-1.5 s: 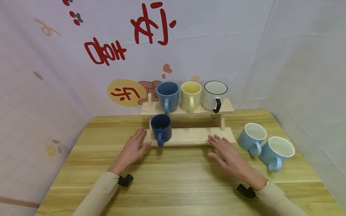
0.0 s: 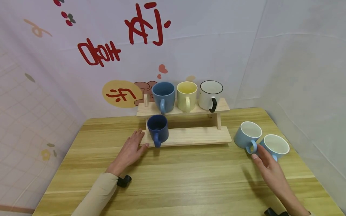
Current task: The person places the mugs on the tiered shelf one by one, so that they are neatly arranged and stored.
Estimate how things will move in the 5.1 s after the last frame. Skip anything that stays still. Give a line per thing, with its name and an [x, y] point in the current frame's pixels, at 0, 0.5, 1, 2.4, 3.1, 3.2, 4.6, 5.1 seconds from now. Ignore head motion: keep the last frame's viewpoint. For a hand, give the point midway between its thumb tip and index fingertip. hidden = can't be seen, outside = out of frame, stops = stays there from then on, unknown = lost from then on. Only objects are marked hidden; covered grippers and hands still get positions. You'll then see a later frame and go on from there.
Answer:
light blue mug with white interior: [248, 136] [246, 136] [246, 136] [250, 131] [236, 130] [235, 130] [195, 131] [189, 131]
right hand: [258, 150] [251, 148] [244, 146] [253, 146] [240, 146] [239, 146] [200, 148] [192, 147]

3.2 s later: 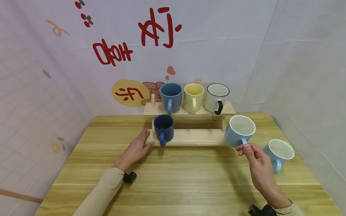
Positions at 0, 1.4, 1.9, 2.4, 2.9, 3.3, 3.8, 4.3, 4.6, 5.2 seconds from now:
light blue mug with white interior: [240, 131] [201, 132] [194, 131] [190, 129] [188, 128] stops
right hand: [243, 147] [205, 148] [197, 147] [192, 143] [190, 141] [188, 140] [186, 139] [191, 139] [199, 141] [229, 146]

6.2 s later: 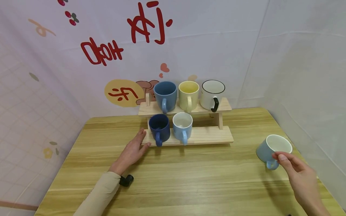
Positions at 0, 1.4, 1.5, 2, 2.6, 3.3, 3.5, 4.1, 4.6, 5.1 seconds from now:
wide light blue mug with white interior: [274, 150] [275, 150] [275, 150] [275, 147] [273, 141] [259, 136] [254, 135] [238, 133] [226, 132] [217, 132]
right hand: [280, 157] [273, 162] [274, 162] [278, 160] [276, 157] [263, 154] [258, 153] [242, 150] [231, 148] [222, 147]

